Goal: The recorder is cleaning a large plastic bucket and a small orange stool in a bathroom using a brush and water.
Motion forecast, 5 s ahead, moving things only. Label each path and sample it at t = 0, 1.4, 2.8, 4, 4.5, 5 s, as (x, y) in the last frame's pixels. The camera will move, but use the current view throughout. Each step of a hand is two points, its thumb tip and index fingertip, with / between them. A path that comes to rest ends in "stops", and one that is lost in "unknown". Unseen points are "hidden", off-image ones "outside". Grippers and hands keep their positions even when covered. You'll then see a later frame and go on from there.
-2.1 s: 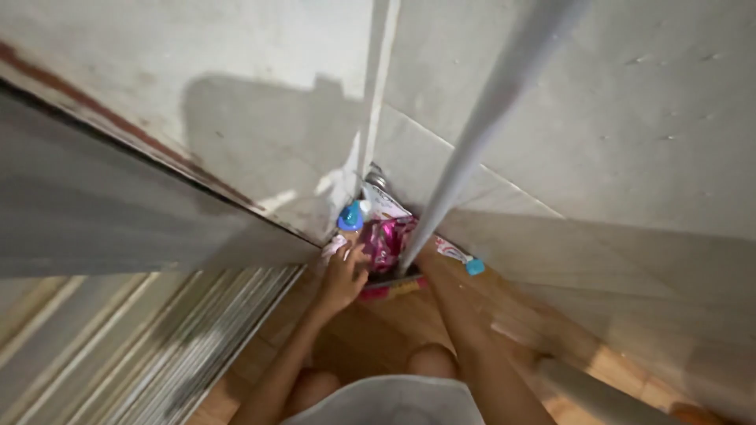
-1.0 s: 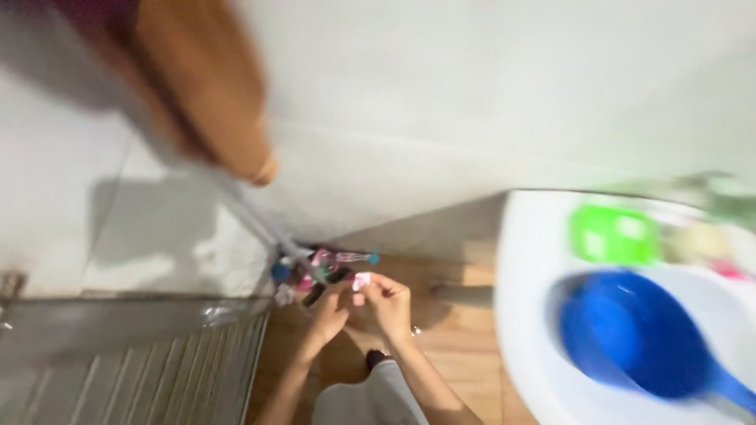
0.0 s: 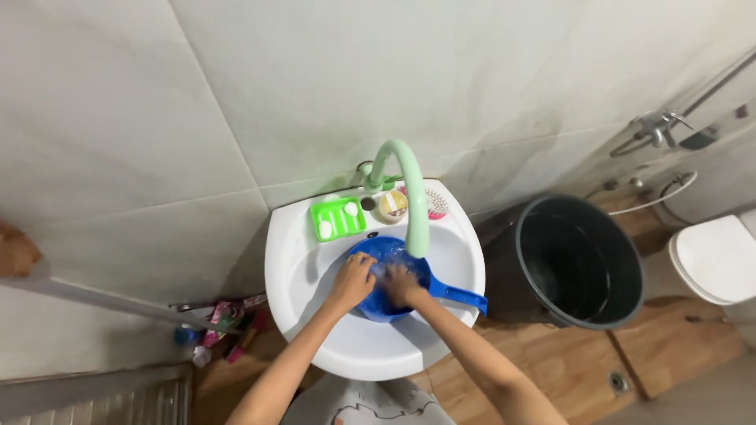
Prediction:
blue plastic water dipper: (385, 279) (399, 268) (430, 271) (638, 408) (595, 379) (578, 367)
pink and white scrub brush: (433, 203) (444, 185) (417, 264) (634, 403) (583, 377) (559, 367)
left hand: (370, 273)/(373, 260) (405, 304)/(410, 293) (377, 275)/(381, 243) (585, 384)/(599, 366) (562, 369)/(572, 358) (553, 360)/(554, 345)
right hand: (386, 299)/(374, 278) (428, 204)/(442, 175) (399, 284)/(418, 249) (609, 403)/(639, 396) (565, 380)/(586, 375) (558, 364)/(561, 362)

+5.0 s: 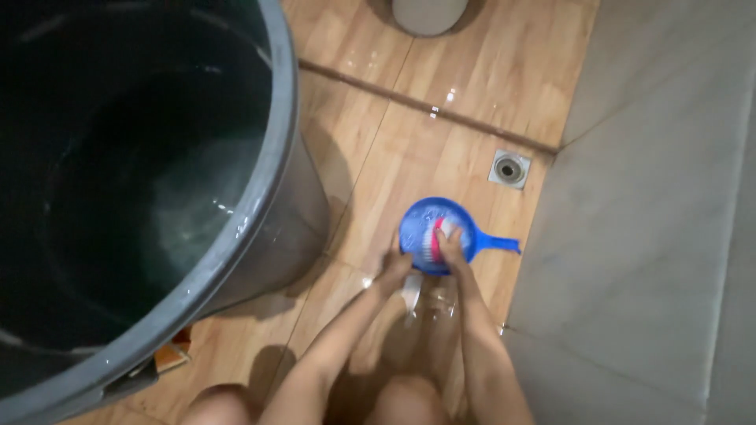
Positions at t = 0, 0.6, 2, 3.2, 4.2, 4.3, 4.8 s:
blue plastic water dipper: (438, 236) (389, 243) stops
pink and white scrub brush: (437, 240) (397, 233) (302, 189) (284, 178) (313, 233) (308, 219) (304, 239)
left hand: (414, 252)/(399, 225) (374, 268)/(367, 239) (281, 238)/(297, 203) (288, 289)/(278, 238) (279, 270)/(272, 231) (278, 272)/(270, 233) (287, 291)/(275, 245)
right hand: (437, 230)/(440, 220) (385, 249)/(400, 217) (307, 185)/(304, 171) (287, 183)/(304, 150) (316, 217)/(325, 208) (310, 211)/(324, 196) (305, 235)/(318, 222)

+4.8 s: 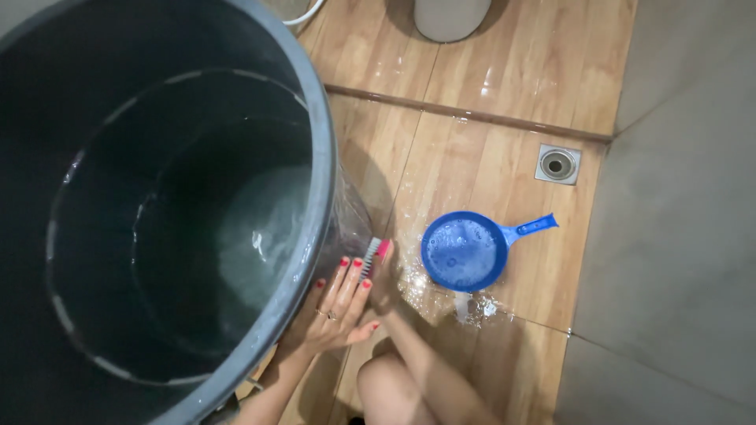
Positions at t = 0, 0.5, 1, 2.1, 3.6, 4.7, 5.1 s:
pink and white scrub brush: (376, 257) (363, 243) (359, 232) (294, 334) (353, 297) (359, 275) (361, 234)
left hand: (379, 324)/(363, 278) (374, 336)/(369, 296) (372, 338)/(368, 299) (359, 392)/(331, 363) outside/(280, 406) (291, 341)/(272, 319) (292, 337)/(272, 311)
right hand: (377, 254)/(388, 238) (371, 308)/(357, 272) (358, 244)/(382, 204) (300, 328)/(340, 257) (340, 305)/(394, 253) (363, 274)/(393, 247) (359, 242)/(393, 196)

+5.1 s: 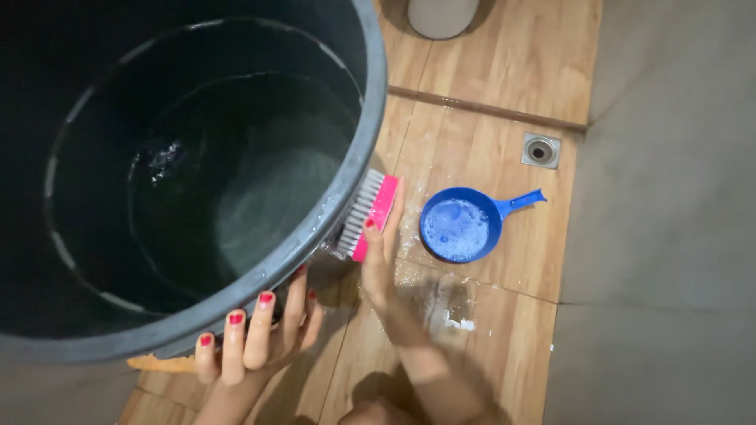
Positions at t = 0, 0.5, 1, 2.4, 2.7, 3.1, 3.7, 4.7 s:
pink and white scrub brush: (370, 215) (370, 222) (368, 252) hidden (349, 231) (380, 265) hidden (328, 254)
left hand: (314, 301)/(298, 273) (301, 288)/(295, 282) (304, 269)/(307, 254) (348, 237)/(341, 213) (351, 267)/(354, 243) (340, 291)/(329, 275) (339, 280)/(325, 269) (318, 348)/(308, 288)
right hand: (370, 221)/(399, 181) (373, 228)/(394, 197) (369, 240)/(381, 229) (305, 244)/(299, 252) (304, 269)/(317, 252) (364, 270)/(377, 249) (360, 271)/(359, 261) (320, 259)/(305, 274)

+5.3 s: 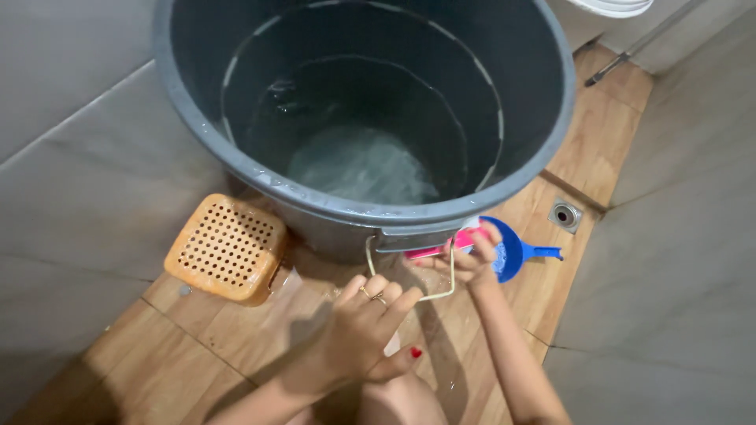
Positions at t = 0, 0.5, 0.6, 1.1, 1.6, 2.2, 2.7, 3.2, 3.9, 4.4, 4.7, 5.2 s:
pink and white scrub brush: (443, 244) (477, 224) (509, 201) (447, 238) (432, 232) (394, 260) hidden hidden hidden (356, 237) (349, 227) (362, 224)
left hand: (421, 355)/(413, 288) (413, 332)/(407, 288) (412, 332)/(407, 286) (396, 322)/(393, 284) (390, 324)/(388, 285) (393, 299)/(393, 287) (386, 288)/(403, 277) (397, 296)/(420, 271) (352, 265)/(368, 240) (326, 247)/(329, 216) (319, 241)/(318, 197) (325, 250)/(315, 201)
right hand: (411, 249)/(407, 258) (436, 228)/(454, 218) (470, 209)/(502, 201) (413, 232)/(460, 246) (403, 234)/(442, 248) (386, 256)/(388, 251) (382, 298)/(378, 282) (336, 218)/(363, 207) (374, 277)/(366, 262) (353, 252)/(334, 253) (368, 243)/(340, 242) (354, 242)/(348, 242)

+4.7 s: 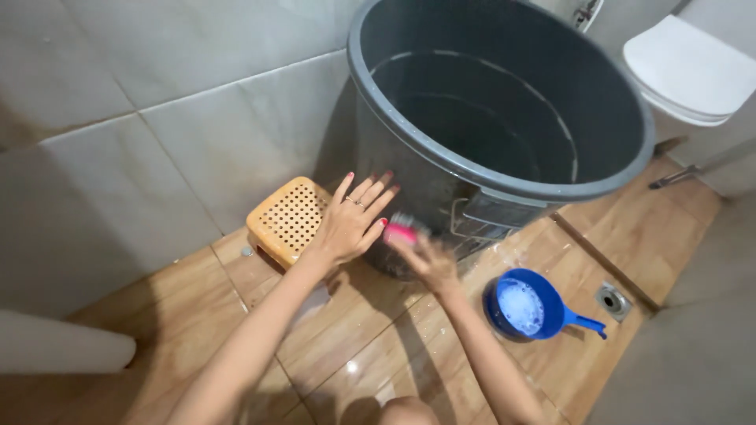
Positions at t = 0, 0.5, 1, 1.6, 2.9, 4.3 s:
pink and white scrub brush: (402, 231) (415, 229) (424, 260) (534, 316) (401, 276) (382, 221)
large dark gray plastic bucket: (487, 124) (487, 124) (487, 124) (462, 134) (470, 149) (465, 137)
left hand: (386, 223)/(396, 186) (390, 230)/(394, 188) (395, 278)/(419, 252) (400, 254)/(432, 261) (367, 253)/(370, 235) (354, 234)/(360, 224)
right hand: (414, 251)/(393, 241) (404, 244)/(402, 239) (421, 272)/(414, 268) (518, 318)/(551, 316) (395, 285)/(407, 261) (392, 234)/(367, 216)

